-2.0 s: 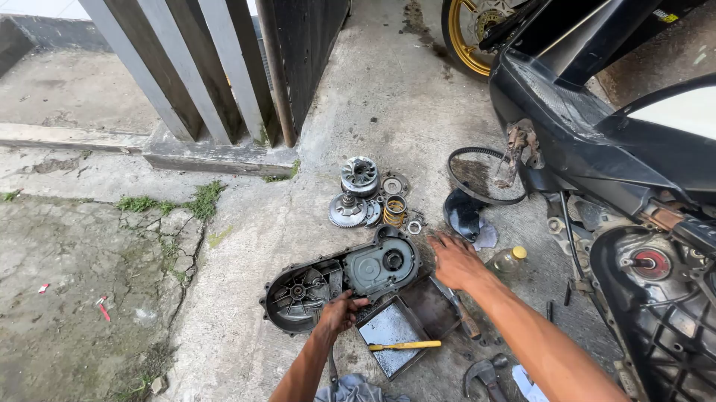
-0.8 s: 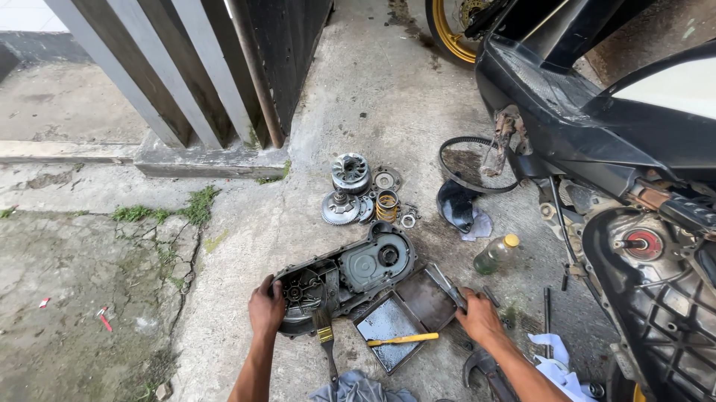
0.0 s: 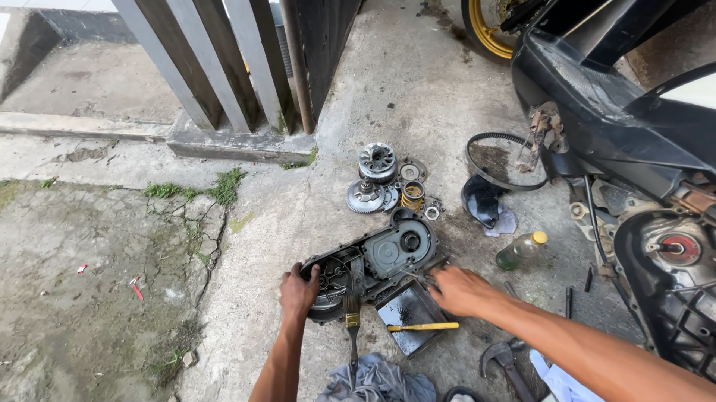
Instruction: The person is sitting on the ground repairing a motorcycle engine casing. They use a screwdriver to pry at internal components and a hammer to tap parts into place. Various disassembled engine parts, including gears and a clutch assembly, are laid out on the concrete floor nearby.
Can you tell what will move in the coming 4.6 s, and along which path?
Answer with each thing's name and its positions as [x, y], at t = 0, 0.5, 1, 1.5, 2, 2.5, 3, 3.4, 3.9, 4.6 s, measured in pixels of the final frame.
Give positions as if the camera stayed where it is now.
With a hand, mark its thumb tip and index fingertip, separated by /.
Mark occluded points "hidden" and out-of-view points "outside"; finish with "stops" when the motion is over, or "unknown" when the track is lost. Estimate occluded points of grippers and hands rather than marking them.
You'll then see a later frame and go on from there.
wooden-handled screwdriver: [430, 281] [402, 289] [399, 291] [400, 289] [398, 289] [398, 290] [397, 291] [392, 287] [394, 289] [396, 281]
left hand: [317, 267]/[301, 267] [322, 277]/[300, 261] [328, 285]/[319, 263] [335, 273]/[319, 249] [328, 266]/[312, 253] [328, 270]/[312, 254] [325, 257]/[315, 257] [323, 255]/[318, 254] [325, 252]/[319, 254] [363, 232]/[350, 244]
right hand: [433, 290]/[437, 283] [401, 300]/[408, 298] [400, 299]/[405, 297] [401, 298]/[405, 297] [417, 303]/[404, 285] [416, 303]/[402, 285] [402, 287]/[398, 291] [393, 290]/[398, 304] [402, 303]/[400, 294] [399, 282]/[396, 286]

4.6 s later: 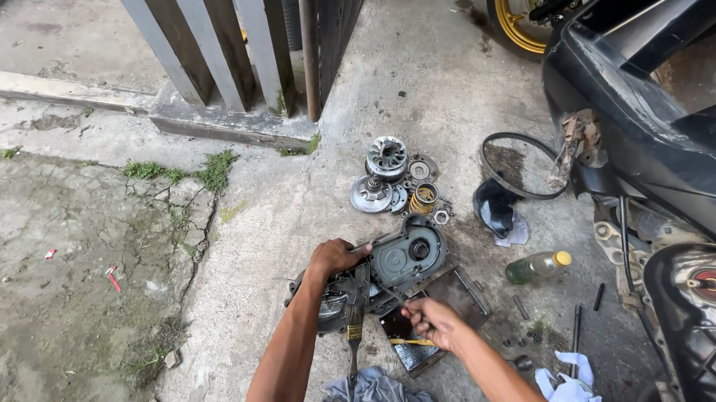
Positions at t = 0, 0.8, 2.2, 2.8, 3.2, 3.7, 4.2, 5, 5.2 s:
grey engine casing cover: [369, 274] [367, 271] [370, 276] [370, 281] [376, 282] [380, 289] [383, 287] [377, 282] [376, 281]
wooden-handled screwdriver: [406, 305] [397, 304] [411, 295] [412, 299] [516, 308] [504, 315] stops
short dark metal bit: [599, 296] [599, 296] [599, 296] [599, 296] [599, 296] hidden hidden [434, 306] [409, 294]
left hand: [371, 246]/[353, 255] [379, 245]/[351, 259] [377, 253]/[360, 260] [373, 255]/[357, 260] [378, 255]/[357, 248] [375, 279]/[357, 257] [373, 281]/[360, 257] [369, 262]/[364, 252] [369, 258]/[361, 250]
right hand: [409, 305]/[405, 308] [402, 320]/[404, 317] [412, 303]/[416, 300] [420, 312]/[415, 300] [522, 325]/[515, 302] [511, 332]/[514, 312] [591, 317]/[600, 313] [448, 317]/[449, 309] [419, 304]/[419, 295]

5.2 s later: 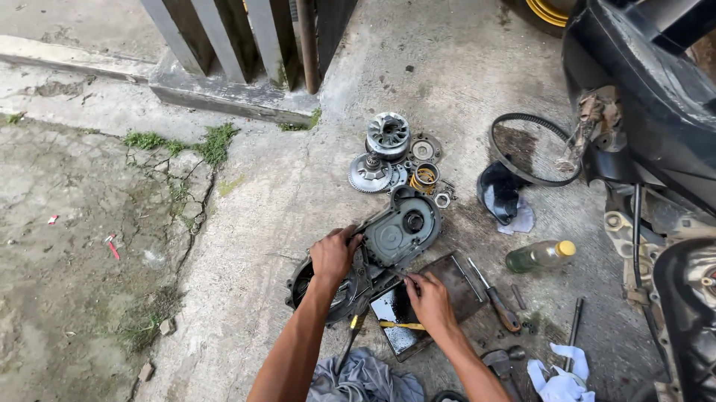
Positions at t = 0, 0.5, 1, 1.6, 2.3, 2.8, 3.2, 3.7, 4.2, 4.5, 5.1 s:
wooden-handled screwdriver: [494, 297] [494, 297] [494, 297] [494, 297] [494, 297] [494, 297] [494, 297] [494, 295] [496, 286] [430, 288] [414, 292]
short dark metal bit: [401, 274] [391, 271] [392, 272] [389, 269] [389, 268] [390, 270] [496, 274] [503, 288] stops
left hand: [360, 236]/[353, 227] [360, 238]/[353, 227] [360, 238]/[352, 227] [360, 237]/[356, 228] [360, 236]/[356, 228] [360, 237]/[356, 229] [362, 239]/[353, 228] [363, 238]/[352, 228] [362, 237]/[351, 228] [363, 240]/[347, 236] [371, 249]/[348, 240]
right hand: [408, 283]/[409, 275] [401, 280]/[403, 275] [402, 281]/[401, 275] [395, 277]/[393, 275] [396, 274]/[395, 272] [398, 277]/[397, 272] [501, 285]/[504, 278] [493, 300]/[499, 292] [495, 296]/[505, 288] [430, 300]/[432, 284] [419, 300]/[421, 286]

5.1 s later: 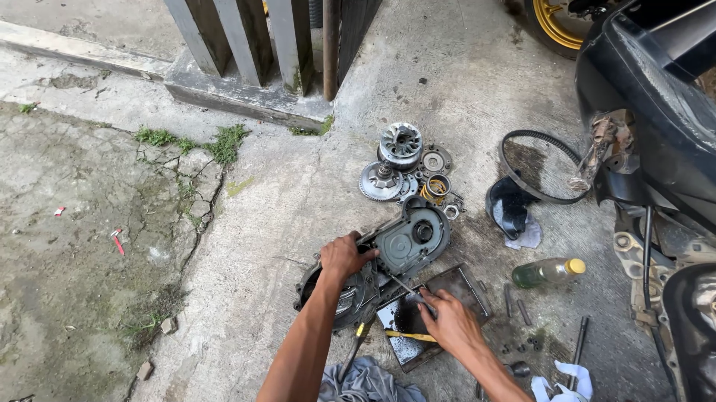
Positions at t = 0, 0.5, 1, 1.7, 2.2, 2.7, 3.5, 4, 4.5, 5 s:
wooden-handled screwdriver: [421, 298] [421, 299] [421, 297] [423, 293] [416, 279] [413, 277] [413, 285] [413, 288] [413, 290] [509, 311]
left hand: [378, 254]/[355, 244] [379, 253]/[356, 244] [380, 254]/[355, 247] [380, 256]/[358, 247] [379, 255]/[368, 243] [377, 255]/[367, 252] [376, 257]/[366, 249] [376, 257]/[365, 250] [375, 255]/[361, 243] [382, 255]/[359, 240]
right hand: [425, 307]/[427, 292] [426, 305]/[426, 292] [427, 304]/[427, 290] [425, 288]/[419, 288] [418, 287]/[414, 290] [421, 298]/[418, 294] [418, 300]/[418, 293] [434, 304]/[414, 281] [424, 305]/[414, 286] [507, 328]/[513, 303]

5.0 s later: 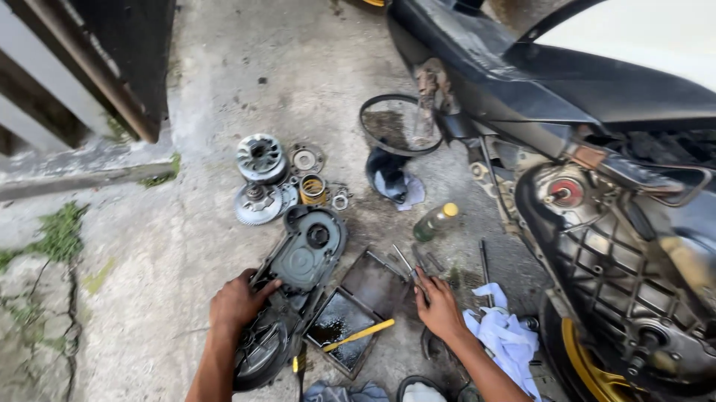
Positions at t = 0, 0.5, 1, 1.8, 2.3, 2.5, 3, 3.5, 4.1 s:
grey engine casing cover: [285, 298] [285, 297] [285, 299] [280, 294] [282, 291] [284, 288] [281, 287] stops
claw hammer: [443, 352] [443, 352] [443, 352] [447, 339] [443, 270] [379, 197] [325, 319] [305, 314] [317, 318]
white cloth: [506, 338] [506, 338] [504, 348] [484, 349] stops
right hand: [419, 291]/[416, 267] [457, 283]/[455, 268] [494, 306]/[499, 290] [446, 352]/[459, 340] [431, 263]/[423, 256] [354, 218]/[352, 219] [313, 332]/[311, 339] [290, 339]/[292, 345] [300, 338]/[302, 340]

